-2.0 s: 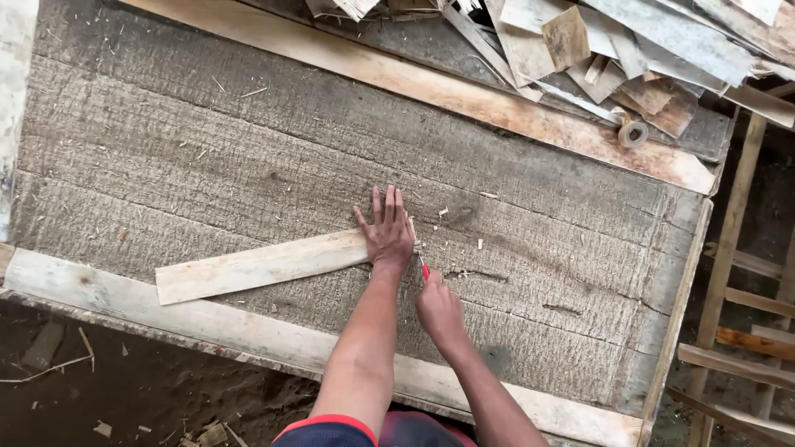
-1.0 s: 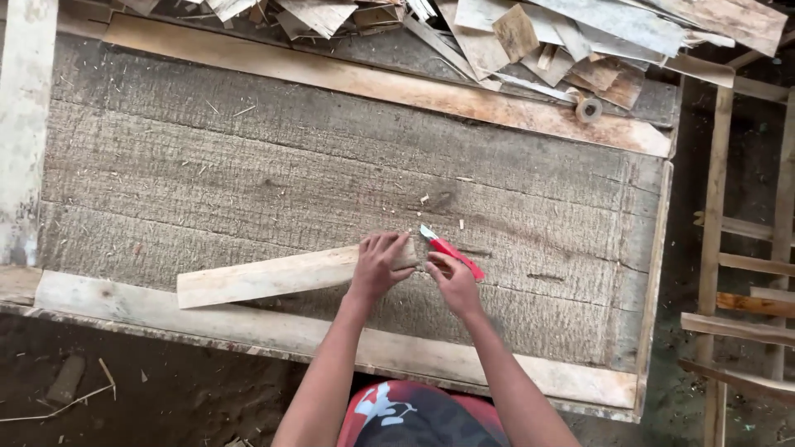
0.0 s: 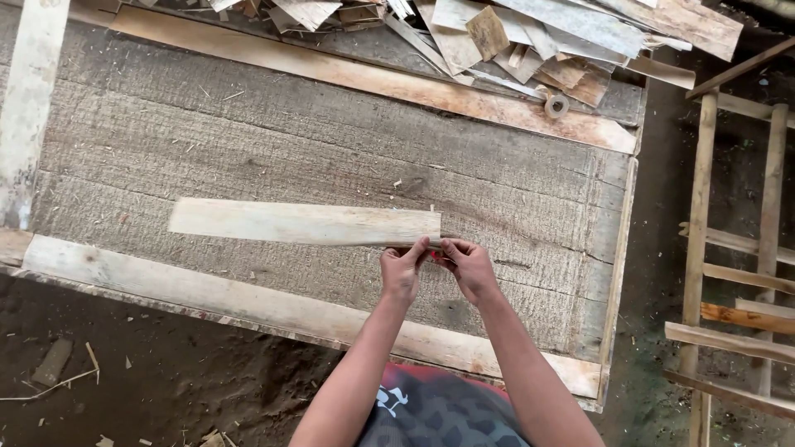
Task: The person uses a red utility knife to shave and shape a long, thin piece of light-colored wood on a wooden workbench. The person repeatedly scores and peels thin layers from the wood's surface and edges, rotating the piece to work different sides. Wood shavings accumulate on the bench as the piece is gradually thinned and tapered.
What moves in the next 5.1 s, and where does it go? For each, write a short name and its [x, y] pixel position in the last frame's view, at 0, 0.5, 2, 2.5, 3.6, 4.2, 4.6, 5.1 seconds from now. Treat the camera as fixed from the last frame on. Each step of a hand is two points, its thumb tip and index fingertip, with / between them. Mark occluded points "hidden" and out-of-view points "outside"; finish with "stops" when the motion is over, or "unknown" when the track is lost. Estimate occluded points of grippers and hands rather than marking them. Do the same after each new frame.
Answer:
long pale wood veneer strip: [311, 223] [324, 207] [310, 199] [336, 197] [346, 177] [312, 193] [316, 205] [340, 208]
left hand: [430, 238]/[421, 239] [443, 234]/[433, 232] [448, 228]/[437, 223] [438, 224]/[434, 222] [445, 220]/[434, 210] [438, 215]/[421, 205] [434, 222]/[419, 217] [444, 226]/[435, 228]
right hand: [442, 237]/[435, 242] [457, 235]/[452, 237] [462, 230]/[452, 231] [460, 228]/[449, 231] [460, 224]/[448, 218] [463, 224]/[453, 224] [452, 229]/[450, 228] [452, 234]/[447, 236]

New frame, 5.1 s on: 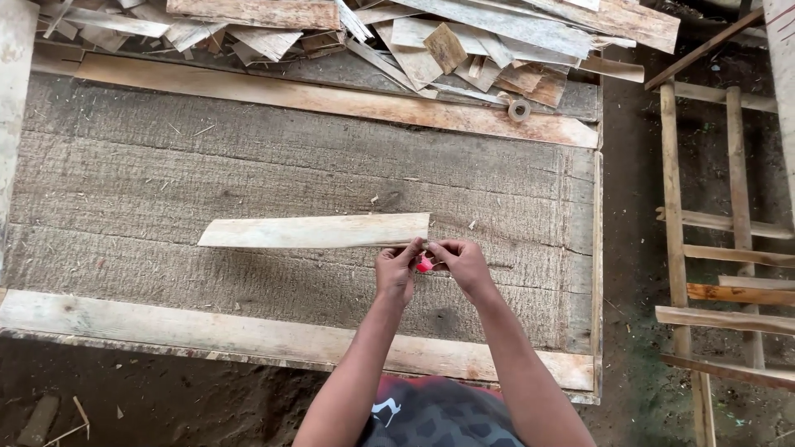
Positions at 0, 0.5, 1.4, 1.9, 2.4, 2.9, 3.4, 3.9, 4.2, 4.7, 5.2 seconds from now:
long pale wood veneer strip: [317, 231] [315, 227] [325, 224] [259, 245] [236, 277] [302, 219] [304, 225] [319, 221] [319, 221] [322, 217] [326, 216]
right hand: [430, 245]/[425, 247] [432, 242]/[430, 243] [430, 240]/[426, 245] [424, 238]/[426, 238] [426, 239]/[429, 240] [428, 236]/[422, 237] [421, 236]/[412, 235] [426, 235]/[419, 237] [426, 236]/[421, 237] [429, 232]/[425, 232] [430, 230]/[427, 233]

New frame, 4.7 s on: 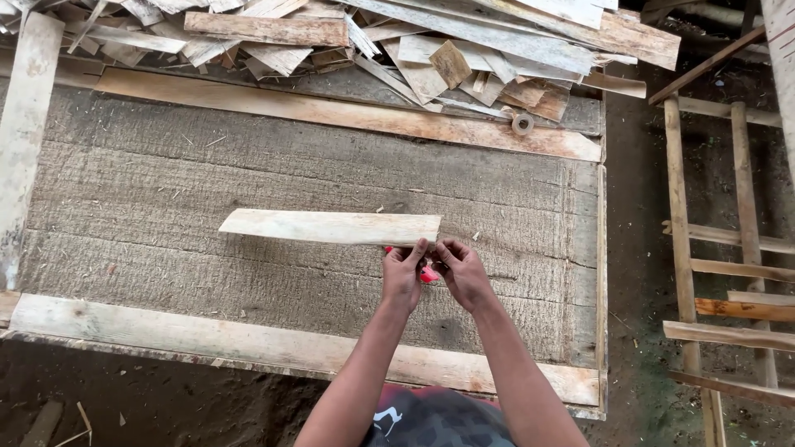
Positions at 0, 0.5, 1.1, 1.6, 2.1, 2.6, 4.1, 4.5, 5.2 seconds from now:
long pale wood veneer strip: [332, 227] [336, 226] [337, 226] [339, 228] [336, 227] [285, 266] [272, 263] stops
red utility knife: [422, 271] [422, 271] [422, 271] [422, 271] [422, 271] [422, 271] [380, 216] [364, 200] [358, 194]
left hand: [428, 237]/[423, 243] [423, 238]/[424, 245] [425, 237]/[426, 241] [423, 243]/[425, 246] [423, 243]/[426, 247] [388, 241]/[388, 245] [355, 230]/[364, 219] [359, 230]/[370, 217] [361, 231]/[372, 217]
right hand: [436, 243]/[432, 243] [437, 241]/[434, 244] [439, 240]/[435, 242] [438, 245]/[433, 245] [437, 248]/[432, 252] [420, 263]/[425, 257] [400, 259]/[399, 258] [386, 249]/[390, 251] [378, 232]/[384, 238]

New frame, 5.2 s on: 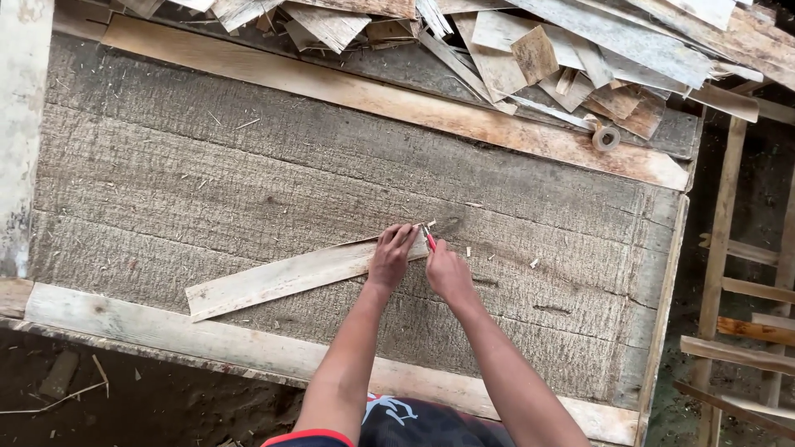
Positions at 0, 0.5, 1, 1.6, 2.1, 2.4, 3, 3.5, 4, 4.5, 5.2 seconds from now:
long pale wood veneer strip: [306, 272] [307, 271] [306, 270] [306, 271] [306, 270] [306, 271] [304, 269] [311, 274] [324, 287] [325, 290] [324, 276]
red utility knife: [431, 243] [433, 242] [433, 242] [443, 256] [437, 242] [435, 243] [441, 256] [463, 218] stops
left hand: [404, 245]/[417, 231] [417, 230]/[415, 228] [415, 227]/[414, 228] [413, 227]/[413, 228] [414, 228]/[414, 229] [415, 228]/[415, 229] [413, 228]/[413, 229] [426, 244]/[428, 246] [448, 275]/[450, 277] [444, 278]/[454, 281] [439, 260]/[446, 249]
right hand: [428, 257]/[432, 261] [429, 258]/[433, 263] [429, 259]/[431, 263] [435, 272]/[435, 277] [427, 255]/[428, 261] [429, 256]/[430, 261] [432, 272]/[435, 279] [434, 246]/[435, 236] [455, 267]/[449, 271] [455, 264]/[452, 272] [514, 240]/[533, 227]

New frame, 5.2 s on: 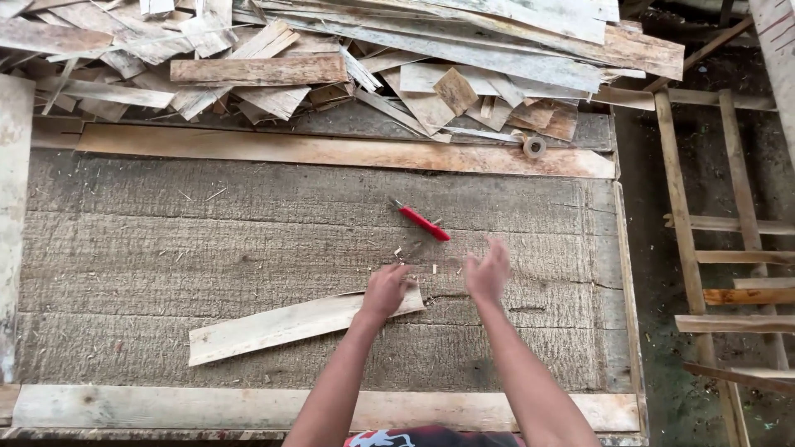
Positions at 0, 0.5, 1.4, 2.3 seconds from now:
long pale wood veneer strip: [306, 320] [306, 320] [306, 320] [339, 327]
left hand: [411, 283]/[416, 272] [407, 260]/[402, 257] [413, 271]/[405, 260] [431, 295]/[427, 290]
right hand: [470, 250]/[485, 235] [462, 275]/[457, 269] [431, 225]/[434, 222] [425, 312]/[430, 300]

